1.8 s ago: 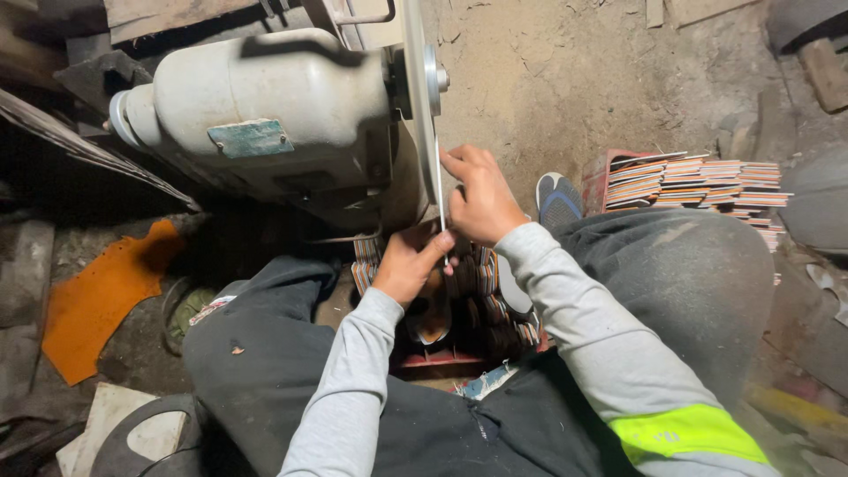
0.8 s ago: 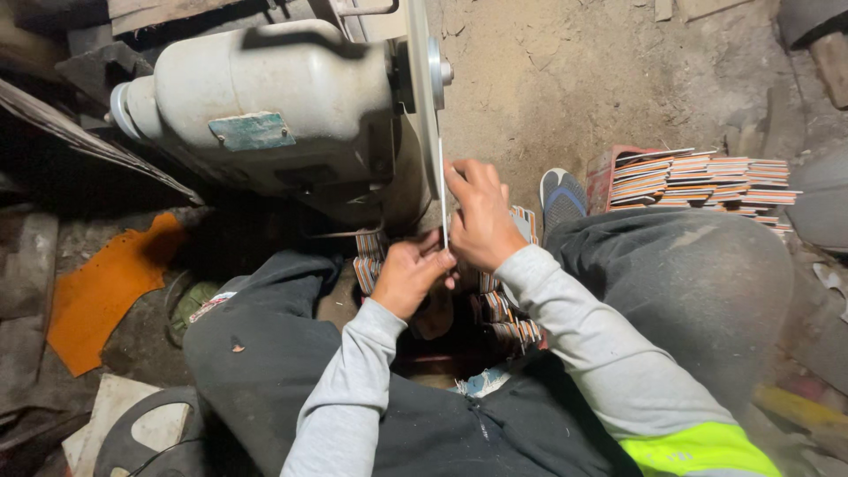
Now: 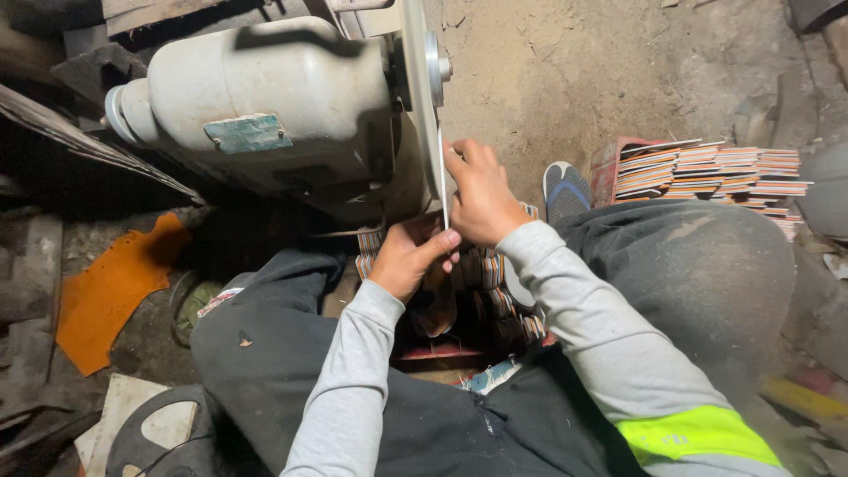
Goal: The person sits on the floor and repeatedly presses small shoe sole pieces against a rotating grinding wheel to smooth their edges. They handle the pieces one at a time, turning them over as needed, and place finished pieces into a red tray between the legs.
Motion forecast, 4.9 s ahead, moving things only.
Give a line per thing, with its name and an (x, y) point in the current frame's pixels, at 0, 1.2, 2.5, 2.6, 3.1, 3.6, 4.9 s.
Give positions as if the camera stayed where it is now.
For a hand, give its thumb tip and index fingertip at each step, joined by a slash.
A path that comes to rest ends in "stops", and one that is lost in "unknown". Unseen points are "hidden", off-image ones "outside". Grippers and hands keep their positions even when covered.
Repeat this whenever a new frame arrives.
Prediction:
white curved sole piece: (443, 183) (477, 236) (443, 183) (441, 193) (448, 175) (457, 244) (453, 179)
left hand: (455, 236)/(459, 229) (494, 302)/(475, 274) (459, 244)/(459, 220) (464, 262)/(462, 232) (470, 240)/(464, 203) (479, 307)/(451, 251) (472, 234)/(471, 216)
right hand: (459, 193)/(438, 144) (486, 275)/(468, 213) (474, 198)/(444, 162) (474, 208)/(443, 175) (469, 178)/(450, 157) (486, 237)/(465, 222) (470, 172)/(452, 157)

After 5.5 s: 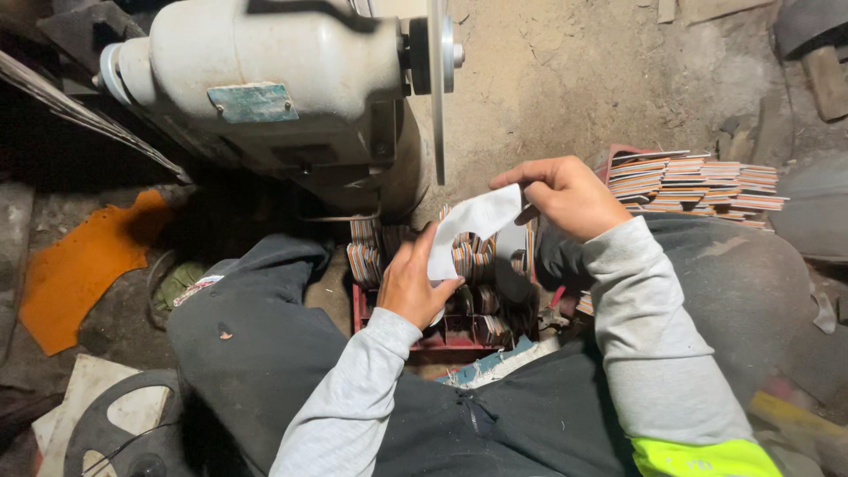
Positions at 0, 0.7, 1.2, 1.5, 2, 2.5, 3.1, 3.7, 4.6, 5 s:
white curved sole piece: (466, 219) (485, 186) (458, 150) (453, 160) (485, 227) (464, 233) (458, 163) (458, 236) (453, 195) (468, 241)
left hand: (458, 282)/(433, 220) (494, 261)/(472, 224) (465, 209)/(469, 203) (462, 226)/(463, 212) (440, 263)/(432, 231) (442, 267)/(426, 244) (466, 219)/(471, 215) (450, 288)/(423, 246) (473, 269)/(463, 256) (454, 294)/(426, 255)
right hand: (529, 193)/(498, 190) (487, 210)/(505, 195) (481, 169)/(459, 126) (479, 181)/(452, 139) (522, 215)/(504, 199) (519, 203)/(520, 164) (479, 181)/(458, 134) (493, 240)/(473, 213) (482, 215)/(452, 175) (506, 215)/(491, 178)

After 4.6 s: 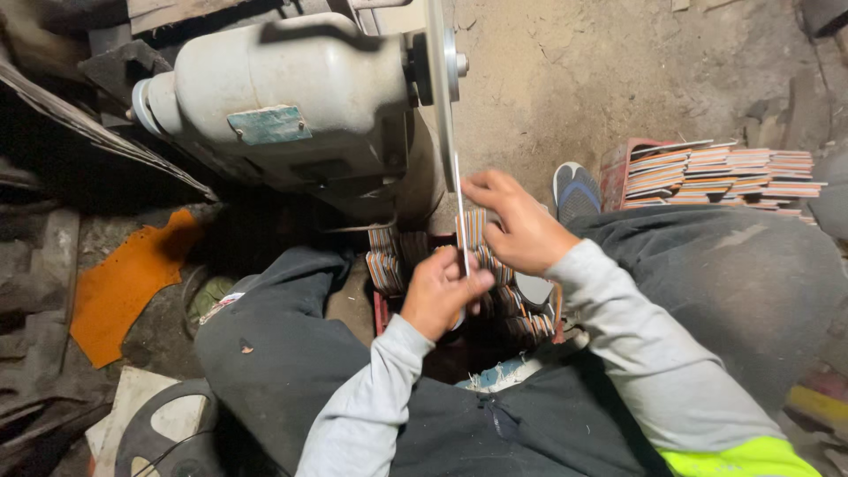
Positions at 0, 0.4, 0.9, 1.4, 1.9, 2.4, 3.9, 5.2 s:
white curved sole piece: (461, 215) (482, 260) (432, 294) (449, 318) stops
white curved sole piece: (533, 285) (533, 285) (533, 285) (533, 285) (516, 267) (451, 350) (508, 214) hidden
left hand: (489, 281)/(479, 268) (472, 306)/(442, 269) (399, 262)/(380, 257) (431, 285)/(408, 269) (435, 286)/(411, 279) (489, 285)/(471, 245) (484, 266)/(482, 232) (491, 299)/(486, 263)
right hand: (495, 227)/(462, 190) (519, 226)/(501, 190) (458, 297)/(455, 276) (479, 281)/(489, 270) (519, 280)/(528, 262) (482, 256)/(487, 177) (481, 201)/(464, 169) (508, 249)/(476, 211)

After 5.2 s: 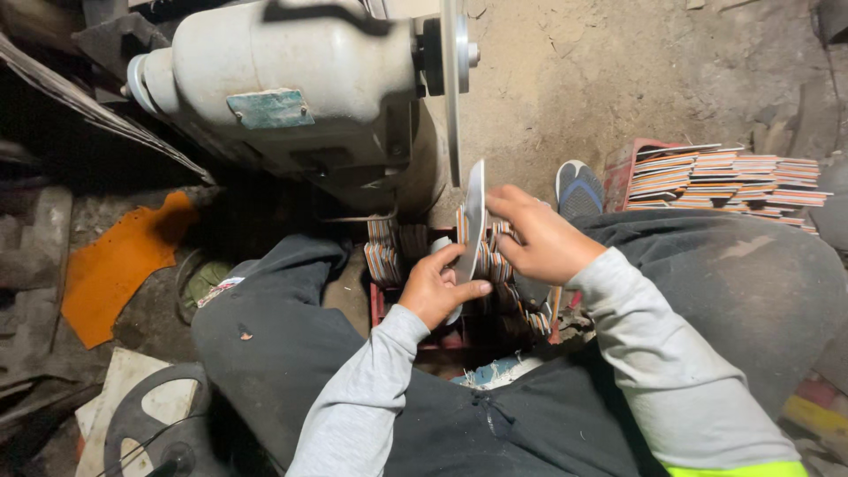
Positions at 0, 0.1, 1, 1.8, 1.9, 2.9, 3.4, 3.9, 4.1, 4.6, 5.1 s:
white curved sole piece: (473, 223) (470, 206) (470, 197) (469, 204) (472, 196) (468, 182) (456, 190) (486, 234) (477, 229) (452, 170) (460, 219)
left hand: (484, 290)/(481, 254) (484, 274)/(483, 240) (485, 267)/(479, 236) (471, 270)/(459, 244) (477, 264)/(468, 239) (482, 254)/(479, 231) (473, 258)/(470, 237) (485, 283)/(451, 228) (494, 282)/(456, 213) (471, 225)/(464, 199) (473, 275)/(446, 232)
right hand: (503, 240)/(472, 201) (494, 223)/(470, 178) (492, 218)/(469, 169) (500, 236)/(470, 196) (496, 226)/(472, 178) (477, 208)/(467, 175) (459, 232)/(452, 187) (511, 221)/(512, 197) (502, 196)/(503, 187) (484, 177)/(452, 136) (499, 218)/(477, 200)

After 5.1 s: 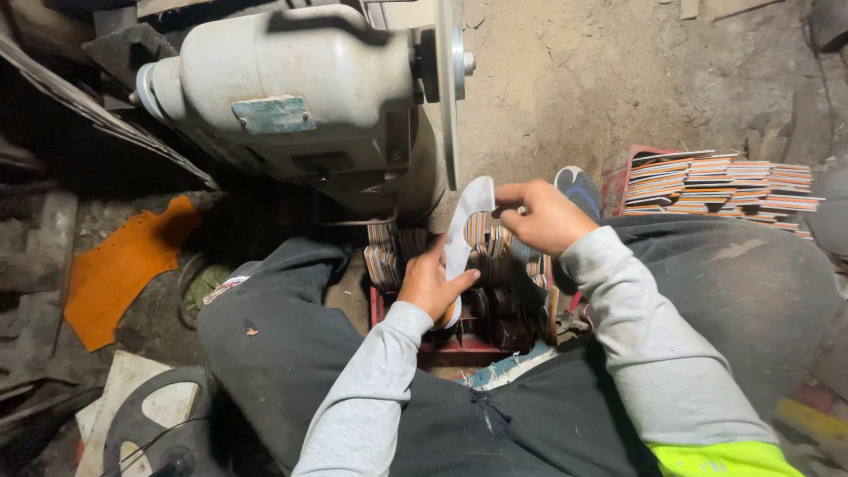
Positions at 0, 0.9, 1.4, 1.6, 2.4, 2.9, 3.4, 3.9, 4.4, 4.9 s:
white curved sole piece: (462, 220) (460, 208) (458, 210) (459, 221) (452, 179) (464, 194) (442, 227) (447, 265) (452, 265) (466, 193)
left hand: (474, 276)/(449, 234) (486, 262)/(470, 226) (483, 264)/(469, 235) (473, 271)/(443, 238) (480, 239)/(469, 211) (490, 255)/(485, 225) (447, 276)/(423, 241) (441, 293)/(436, 261) (440, 280)/(442, 252) (479, 258)/(476, 229)
right hand: (501, 219)/(479, 201) (490, 199)/(475, 181) (494, 208)/(468, 182) (503, 221)/(483, 209) (490, 185)/(459, 158) (492, 191)/(473, 171) (506, 206)/(481, 195) (468, 249)/(489, 251) (473, 264)/(474, 254) (475, 211)/(477, 196)

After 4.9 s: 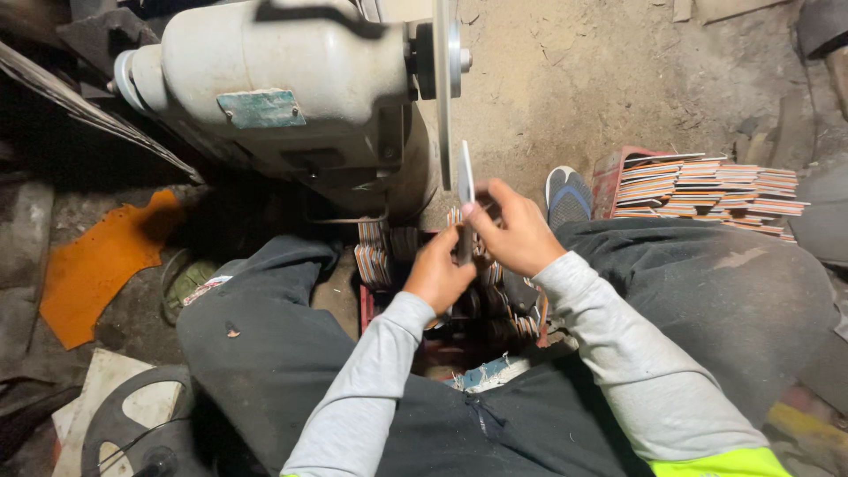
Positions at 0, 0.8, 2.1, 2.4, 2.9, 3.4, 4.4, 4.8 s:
white curved sole piece: (465, 199) (462, 235) (431, 285) (436, 317) stops
orange and dark grey sole piece: (518, 289) (518, 289) (512, 244) (504, 226) (491, 285) (466, 192) (463, 201) (458, 176)
left hand: (475, 261)/(472, 232) (452, 291)/(445, 253) (434, 330)/(425, 301) (453, 276)/(438, 243) (459, 258)/(486, 272) (471, 246)/(476, 229) (465, 254)/(459, 220) (462, 233)/(464, 210)
right hand: (472, 215)/(475, 198) (490, 248)/(470, 230) (499, 285)/(507, 269) (533, 230)/(547, 205) (537, 235)/(517, 228) (474, 196)/(471, 157) (488, 201)/(467, 168) (481, 185)/(455, 138)

